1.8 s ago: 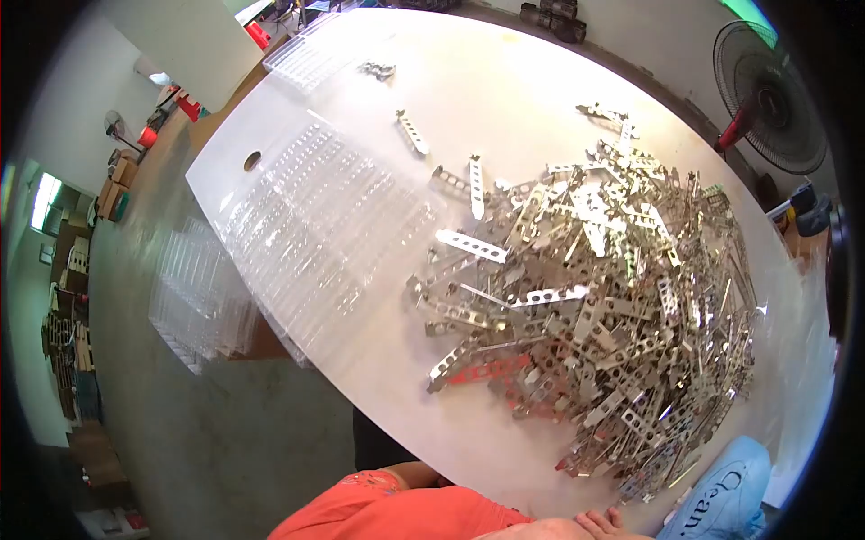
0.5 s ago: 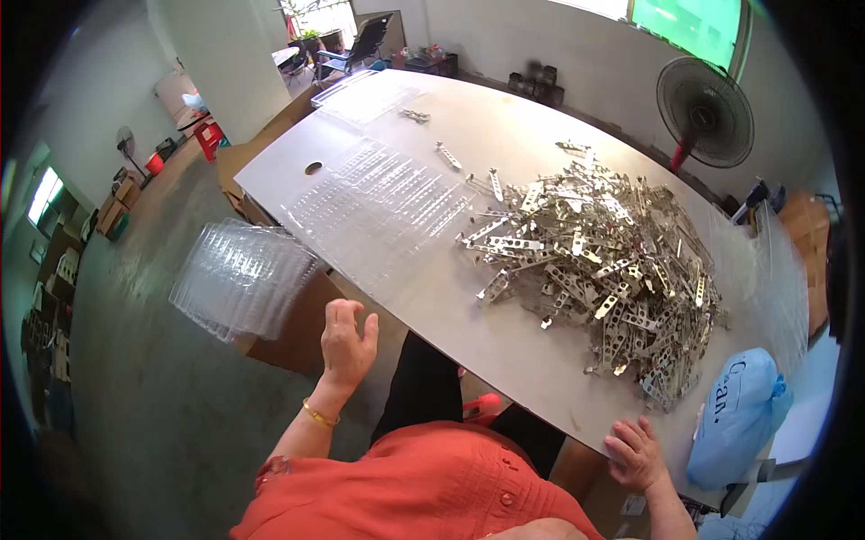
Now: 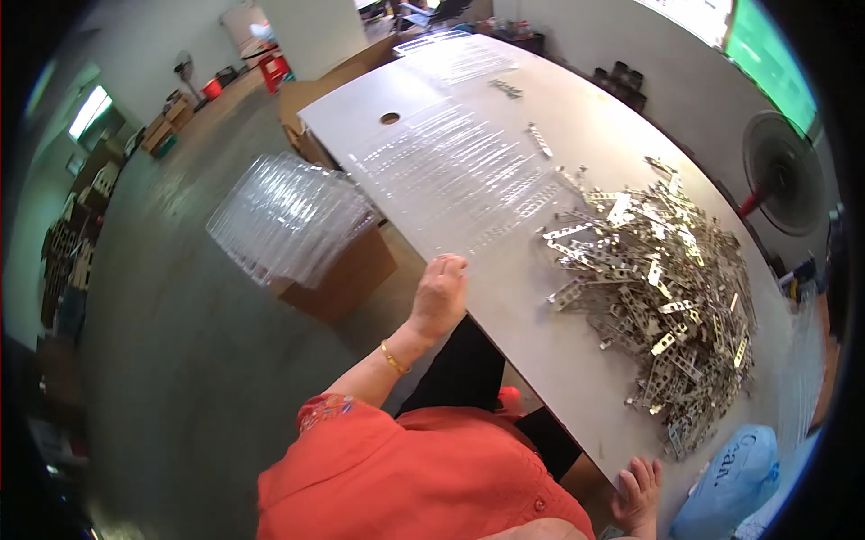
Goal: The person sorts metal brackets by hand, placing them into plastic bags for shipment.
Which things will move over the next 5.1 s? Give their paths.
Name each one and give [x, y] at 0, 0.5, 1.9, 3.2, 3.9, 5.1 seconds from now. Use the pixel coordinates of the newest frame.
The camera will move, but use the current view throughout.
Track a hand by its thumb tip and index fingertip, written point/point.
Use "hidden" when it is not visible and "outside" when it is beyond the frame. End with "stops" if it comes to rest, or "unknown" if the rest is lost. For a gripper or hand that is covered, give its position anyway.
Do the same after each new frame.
blue plastic bag printed 'Clean.': [730, 483] [730, 483] [730, 483] [734, 478] [732, 425] [726, 458]
left hand: [461, 277]/[462, 264] [315, 252]/[301, 246] [663, 343]/[674, 314] [654, 332]/[662, 322] [710, 433]/[732, 402] [749, 448]/[764, 445]

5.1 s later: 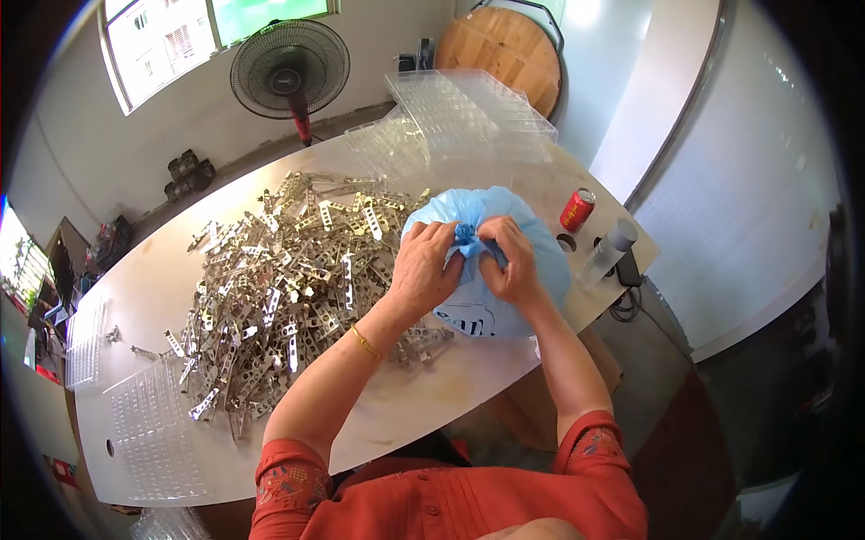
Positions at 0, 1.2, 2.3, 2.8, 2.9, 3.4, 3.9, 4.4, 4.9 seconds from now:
left hand: [457, 255]/[464, 229] [461, 231]/[461, 223] [474, 250]/[470, 241] [464, 245]/[465, 233] [458, 242]/[461, 230] [459, 240]/[458, 233] [461, 253]/[459, 234] [449, 241]/[448, 231] [469, 239]/[473, 229]
right hand: [492, 253]/[485, 239] [549, 346]/[550, 337] [492, 252]/[495, 236] [482, 234]/[496, 203] [469, 253]/[487, 212] [477, 248]/[481, 238] [482, 250]/[491, 228] [495, 250]/[497, 233] [484, 245]/[496, 217]

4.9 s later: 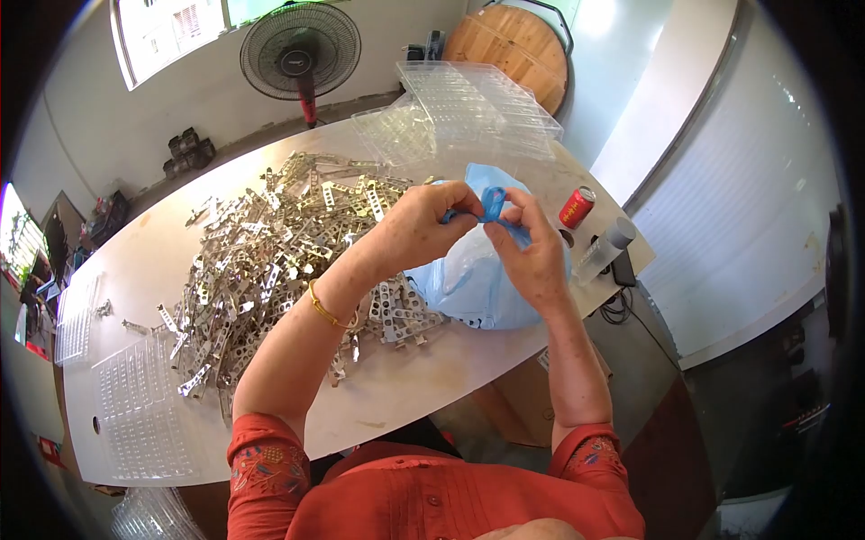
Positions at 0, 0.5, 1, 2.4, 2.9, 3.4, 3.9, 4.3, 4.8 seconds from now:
left hand: [477, 220]/[482, 211] [467, 202]/[478, 207] [496, 202]/[487, 202] [492, 235]/[479, 227] [484, 219]/[487, 213] [484, 220]/[482, 213] [485, 240]/[476, 211] [464, 219]/[462, 202] [458, 220]/[465, 213]
right hand: [490, 228]/[503, 202] [508, 217]/[509, 215] [509, 217]/[514, 209] [508, 237]/[509, 227] [503, 211]/[501, 201] [502, 209]/[491, 205] [510, 215]/[502, 207] [522, 221]/[520, 208] [515, 230]/[514, 221]

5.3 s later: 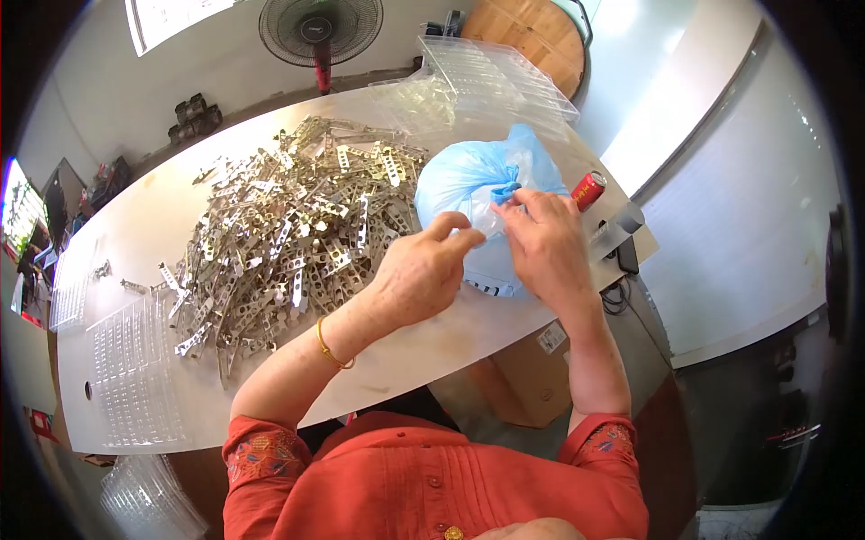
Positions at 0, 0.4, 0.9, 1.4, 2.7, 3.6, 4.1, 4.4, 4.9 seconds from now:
blue plastic bag printed 'Clean.': [492, 205] [480, 219] [493, 216] stops
left hand: [459, 256]/[481, 239] [413, 330]/[426, 317] [162, 414]/[155, 407] [225, 406]/[211, 398] [228, 408]/[212, 398] [237, 300]/[214, 273] [234, 301]/[222, 283] [249, 313]/[224, 286] [276, 336]/[234, 284]
right hand: [512, 223]/[509, 212] [509, 213]/[510, 206] [415, 307]/[387, 286] [151, 333]/[144, 321] [195, 278]/[194, 253] [297, 302]/[279, 289] [313, 270]/[288, 256] [346, 342]/[318, 310] [332, 329]/[307, 306]

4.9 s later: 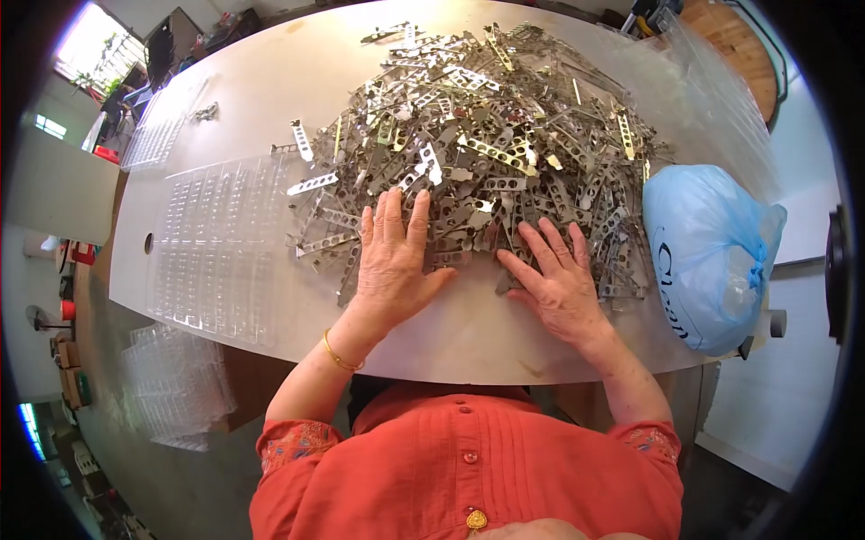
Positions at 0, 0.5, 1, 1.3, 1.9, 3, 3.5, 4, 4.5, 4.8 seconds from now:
perforated metal bracket: hidden hidden hidden hidden hidden [463, 254] [467, 247] [460, 284] [451, 281] [455, 273]
left hand: [448, 271]/[425, 192] [453, 243]/[426, 168] [412, 224]/[378, 176] [402, 221]/[378, 190] [394, 219]/[376, 201] [425, 252]/[437, 244] [436, 262]/[442, 252] [451, 291]/[458, 291] [449, 292]/[453, 290] [451, 300]/[442, 297]
right hand: [521, 291]/[509, 256] [514, 260]/[503, 226] [490, 256]/[484, 212] [459, 228]/[445, 197] [462, 234]/[446, 224] [478, 278]/[481, 222] [477, 260]/[482, 213] [468, 274]/[456, 269] [455, 268]/[445, 241] [463, 269]/[445, 238]

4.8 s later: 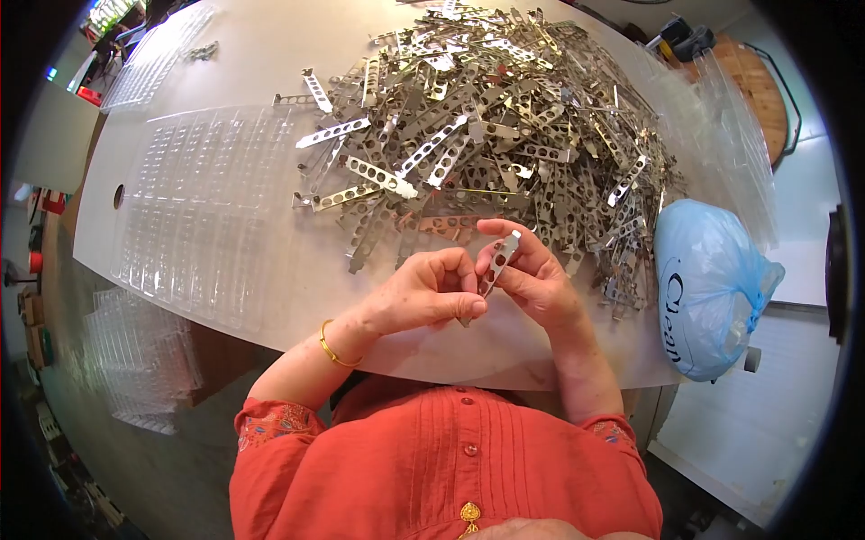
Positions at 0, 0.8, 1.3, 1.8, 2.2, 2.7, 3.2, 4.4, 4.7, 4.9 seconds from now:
perforated metal bracket: [492, 274] [447, 264] [419, 239] [415, 234] [428, 238] [434, 224] [483, 238] [471, 245] [483, 256] [483, 257]
perforated metal bracket: hidden hidden hidden [500, 111] [583, 167] [550, 212] [519, 226] [510, 258] stops
left hand: [485, 303]/[471, 297] [465, 263]/[472, 281] [422, 223]/[444, 237] [423, 226]/[438, 238] [436, 234]/[448, 250] [453, 224]/[465, 234] [503, 259]/[498, 273] [473, 233]/[479, 234] [482, 246]/[486, 248] [478, 240]/[483, 244]
right hand: [502, 271]/[485, 232] [508, 208]/[511, 201] [472, 134]/[492, 144] [532, 130]/[533, 145] [609, 188]/[613, 199] [602, 212]/[602, 223] [541, 228]/[534, 226] [521, 245]/[521, 235] stops

